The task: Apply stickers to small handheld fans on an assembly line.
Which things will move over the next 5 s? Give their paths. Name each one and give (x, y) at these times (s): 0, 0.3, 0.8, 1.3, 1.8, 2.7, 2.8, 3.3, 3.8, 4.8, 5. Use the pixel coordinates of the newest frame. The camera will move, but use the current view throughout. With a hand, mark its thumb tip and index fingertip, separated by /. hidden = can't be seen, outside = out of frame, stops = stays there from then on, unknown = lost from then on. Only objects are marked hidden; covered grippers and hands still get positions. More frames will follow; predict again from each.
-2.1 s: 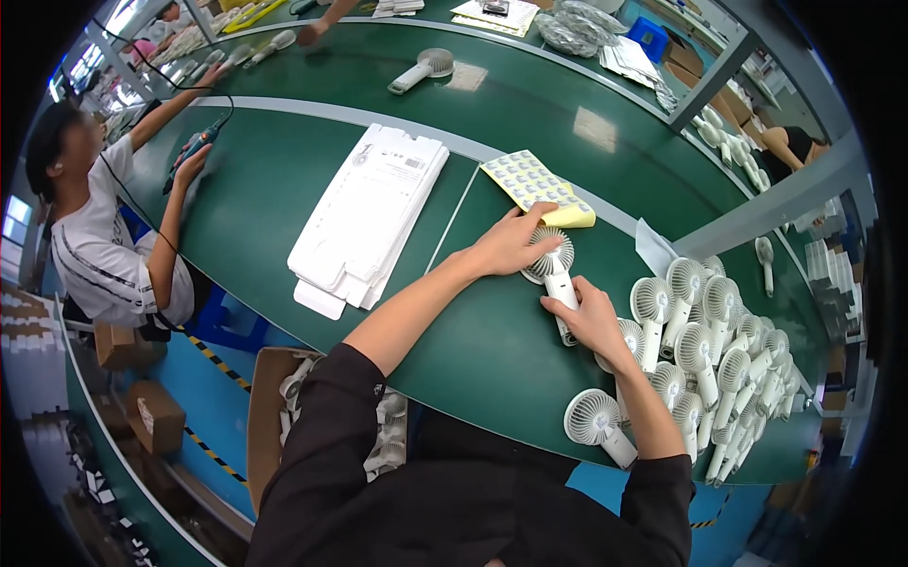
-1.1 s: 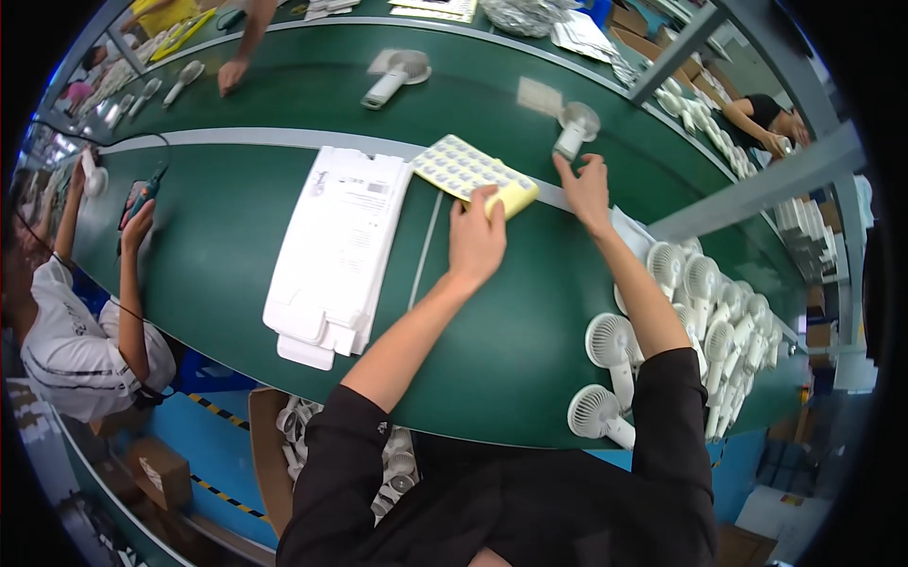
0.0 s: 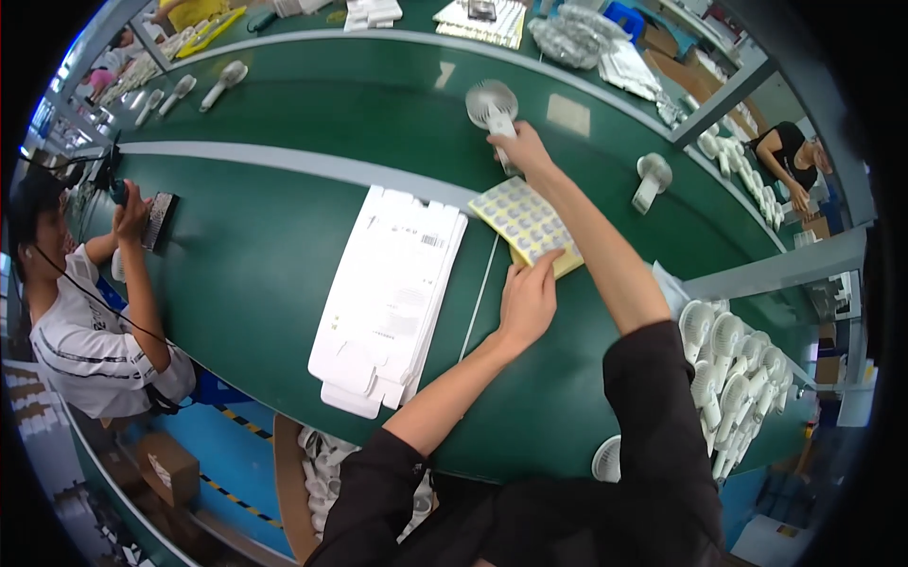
yellow sticker sheet: (525, 223) (525, 226) (637, 256) (664, 259) (666, 255) (659, 244) (664, 243) (675, 264) (677, 246) (592, 178) (606, 206)
white handheld fan: (497, 120) (608, 197) (687, 343) (718, 326) (698, 297) (673, 298) (681, 306) (678, 307) (671, 294) (561, 340) (561, 350)
left hand: (551, 271)/(560, 254) (542, 268)/(549, 253) (616, 280)/(613, 264) (638, 290)/(635, 252) (634, 279)/(626, 253) (620, 233)/(617, 243) (617, 228)/(622, 238) (655, 302)/(652, 279) (660, 287)/(639, 247) (585, 210)/(580, 165) (592, 226)/(594, 188)
right hand: (489, 133)/(504, 130) (561, 186)/(556, 187) (606, 307)/(594, 300) (621, 316)/(609, 315) (608, 304)/(606, 288) (602, 297)/(598, 285) (613, 294)/(602, 287) (626, 314)/(620, 321) (621, 308)/(619, 300) (549, 357)/(564, 351) (574, 328)/(589, 328)

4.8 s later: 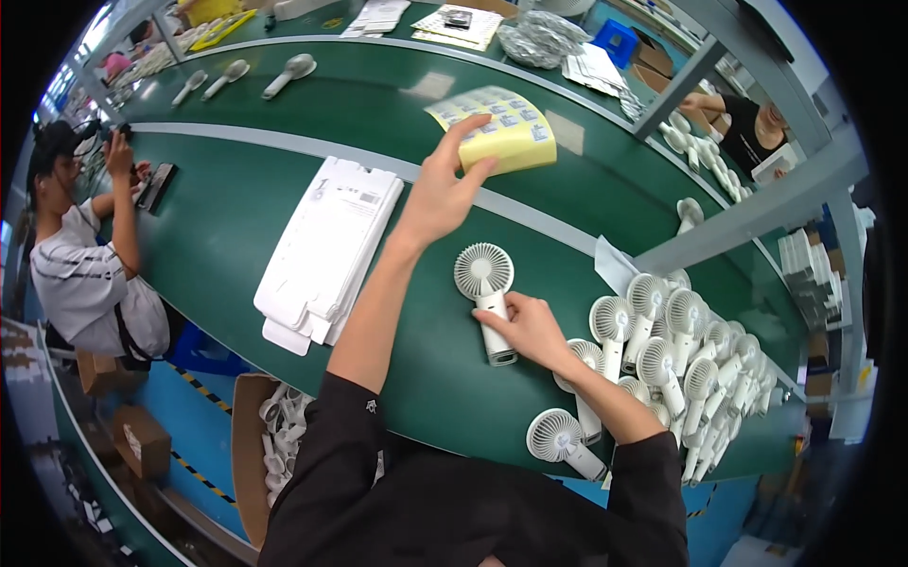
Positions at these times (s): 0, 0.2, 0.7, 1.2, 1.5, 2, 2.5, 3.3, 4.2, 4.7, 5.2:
yellow sticker sheet: (497, 129) (513, 154) (509, 177) (495, 174) (469, 203) (473, 203) (471, 203) (475, 199) (464, 191) (480, 205) (505, 239)
white handheld fan: (488, 295) (486, 301) (486, 301) (486, 301) (486, 301) (486, 301) (486, 301) (488, 309) (578, 161) stops
left hand: (490, 157)/(487, 120) (498, 171)/(502, 139) (497, 177)/(501, 159) (488, 169)/(483, 154) (494, 251)/(487, 208) (494, 248)/(491, 215) (493, 248)/(491, 215) (487, 241)/(490, 212) (473, 220)/(475, 200) (475, 225)/(477, 200) (490, 246)/(495, 227)
right hand: (479, 314)/(501, 316) (501, 282)/(522, 288) (547, 183)/(551, 161) (533, 183)/(534, 171) (491, 275)/(494, 268) (494, 277)/(497, 271) (493, 278)/(496, 271) (489, 260)/(496, 250) (531, 190)/(542, 183) (504, 227)/(506, 200) (523, 257)/(527, 224)

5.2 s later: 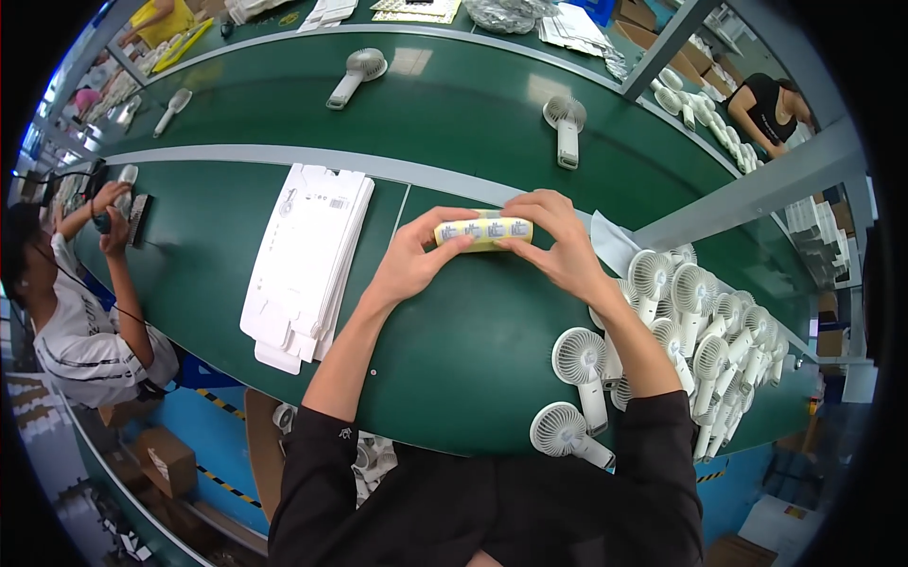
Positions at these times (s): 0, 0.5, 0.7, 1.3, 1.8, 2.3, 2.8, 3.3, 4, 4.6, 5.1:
yellow sticker sheet: (484, 231) (501, 255) (507, 255) (451, 147) (276, 104) (287, 99) (458, 134) (587, 194) (592, 185) (595, 181) (490, 130)
white handheld fan: (357, 75) (357, 75) (357, 75) (357, 75) (399, 82) (410, 97) (546, 150) (576, 214) (538, 186) (538, 189) (545, 193)
left hand: (468, 241)/(473, 217) (483, 253)/(489, 239) (488, 254)/(496, 240) (416, 144)/(422, 133) (251, 114)/(246, 97) (265, 115)/(262, 92) (459, 158)/(468, 133) (564, 236)/(560, 199) (535, 221)/(535, 176) (510, 210)/(517, 180) (435, 139)/(468, 125)
right hand: (506, 248)/(506, 211) (530, 256)/(530, 249) (533, 256)/(536, 252) (519, 207)/(520, 201) (402, 97)/(418, 105) (412, 108)/(418, 114) (526, 177)/(509, 169) (538, 258)/(514, 238) (505, 247)/(510, 203) (496, 254)/(508, 223) (508, 242)/(522, 228)

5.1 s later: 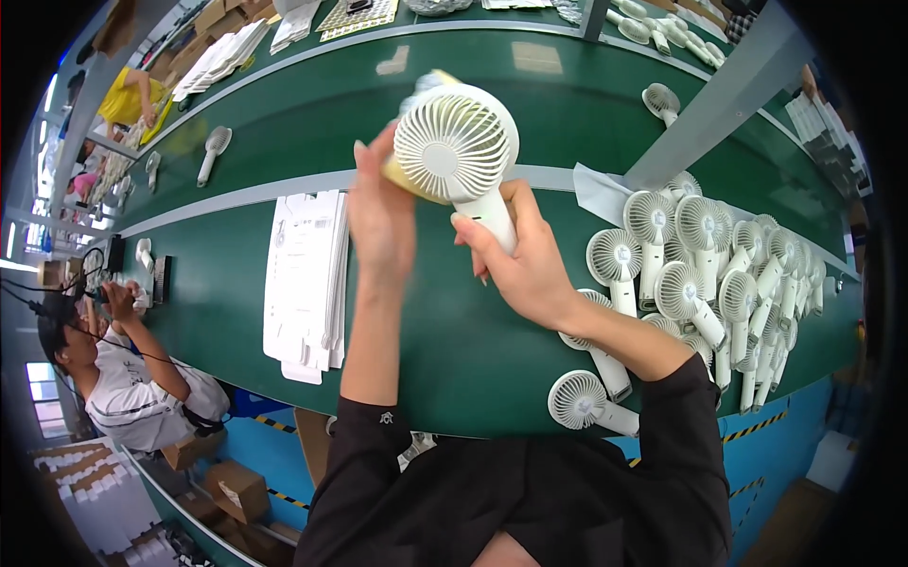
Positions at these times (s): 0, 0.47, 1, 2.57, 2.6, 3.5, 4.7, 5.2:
yellow sticker sheet: (414, 120) (369, 177) (402, 237) (390, 221) (390, 221) (386, 223) (391, 217) (393, 217)
white handheld fan: (465, 167) (483, 186) (475, 267) (475, 267) (475, 267) (477, 269) (560, 217) (563, 227)
left hand: (360, 149)/(395, 122) (348, 185)/(314, 148) (388, 248)/(382, 230) (434, 266)/(394, 227) unknown
right hand: (457, 224)/(477, 204) (480, 231)/(493, 224) (477, 288)/(509, 293) (482, 238)/(486, 232) (482, 238)/(486, 232) (475, 230)/(477, 213) (558, 227)/(550, 175) (585, 399)/(608, 366)

